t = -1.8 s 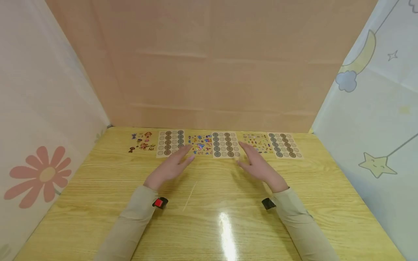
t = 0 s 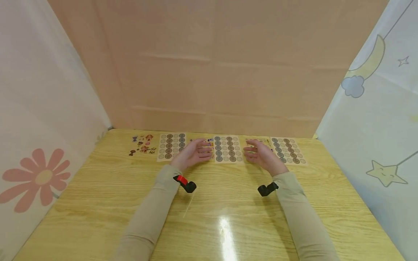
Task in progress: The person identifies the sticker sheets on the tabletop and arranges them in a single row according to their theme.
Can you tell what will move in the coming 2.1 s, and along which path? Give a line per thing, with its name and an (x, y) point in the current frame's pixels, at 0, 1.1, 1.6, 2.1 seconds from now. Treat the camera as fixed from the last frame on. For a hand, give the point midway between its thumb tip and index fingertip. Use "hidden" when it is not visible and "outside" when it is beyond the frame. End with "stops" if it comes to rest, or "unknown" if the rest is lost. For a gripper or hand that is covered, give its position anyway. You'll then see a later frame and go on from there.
left hand: (210, 142) (212, 143) (215, 145) (212, 153)
right hand: (253, 141) (252, 143) (249, 150) (241, 154)

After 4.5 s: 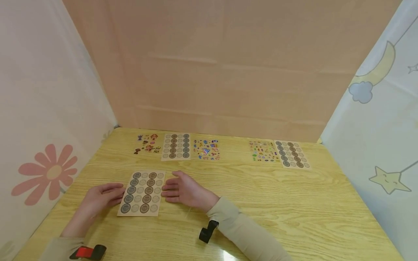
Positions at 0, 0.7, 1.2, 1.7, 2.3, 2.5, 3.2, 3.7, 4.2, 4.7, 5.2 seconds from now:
left hand: (123, 189) (122, 189) (126, 184) (140, 167) (151, 150) (153, 145) (156, 142) (159, 144) (161, 143) (160, 148) (163, 153)
right hand: (170, 180) (167, 180) (165, 181) (175, 170) (188, 150) (192, 147) (196, 144) (195, 142) (196, 142) (194, 148) (193, 153)

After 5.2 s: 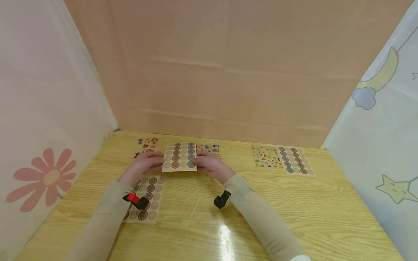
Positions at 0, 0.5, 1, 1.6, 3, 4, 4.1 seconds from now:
kraft sheet of round stickers: (180, 157) (183, 174) (184, 192) (182, 198) (180, 199) stops
left hand: (165, 158) (166, 174) (167, 194) (165, 202) (157, 194) stops
right hand: (195, 158) (200, 176) (202, 189) (202, 193) (206, 188) stops

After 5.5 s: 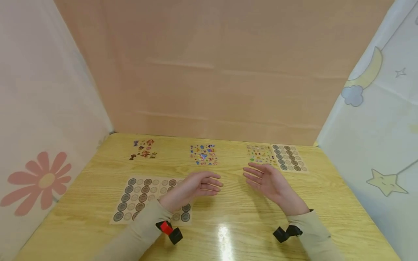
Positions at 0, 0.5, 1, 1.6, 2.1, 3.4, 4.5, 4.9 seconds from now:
kraft sheet of round stickers: (289, 158) (289, 158) (288, 158) (292, 168) (290, 172) (287, 177) (294, 198) (275, 197)
left hand: (219, 177) (245, 172) (250, 170) (270, 174) (272, 170) (272, 169) (281, 198) (262, 199)
right hand: (257, 165) (297, 152) (301, 150) (303, 163) (310, 162) (317, 171) (310, 194) (292, 193)

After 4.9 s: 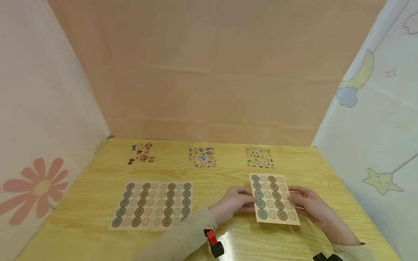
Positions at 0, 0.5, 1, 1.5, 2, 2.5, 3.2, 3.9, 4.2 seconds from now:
kraft sheet of round stickers: (274, 198) (245, 205) (227, 208) (217, 202) (213, 204) stops
left hand: (261, 200) (230, 209) (211, 211) (200, 206) (193, 202) (190, 202) (189, 203) (183, 170) (180, 153)
right hand: (291, 194) (260, 199) (244, 202) (241, 197) (239, 193) (239, 193) (240, 194) (249, 170) (246, 160)

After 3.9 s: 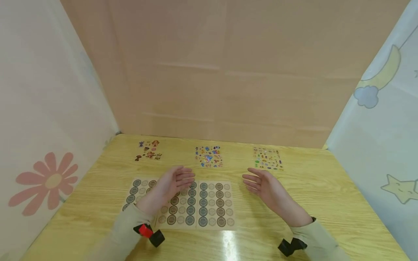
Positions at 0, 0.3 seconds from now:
left hand: (189, 169) (187, 152)
right hand: (257, 171) (254, 161)

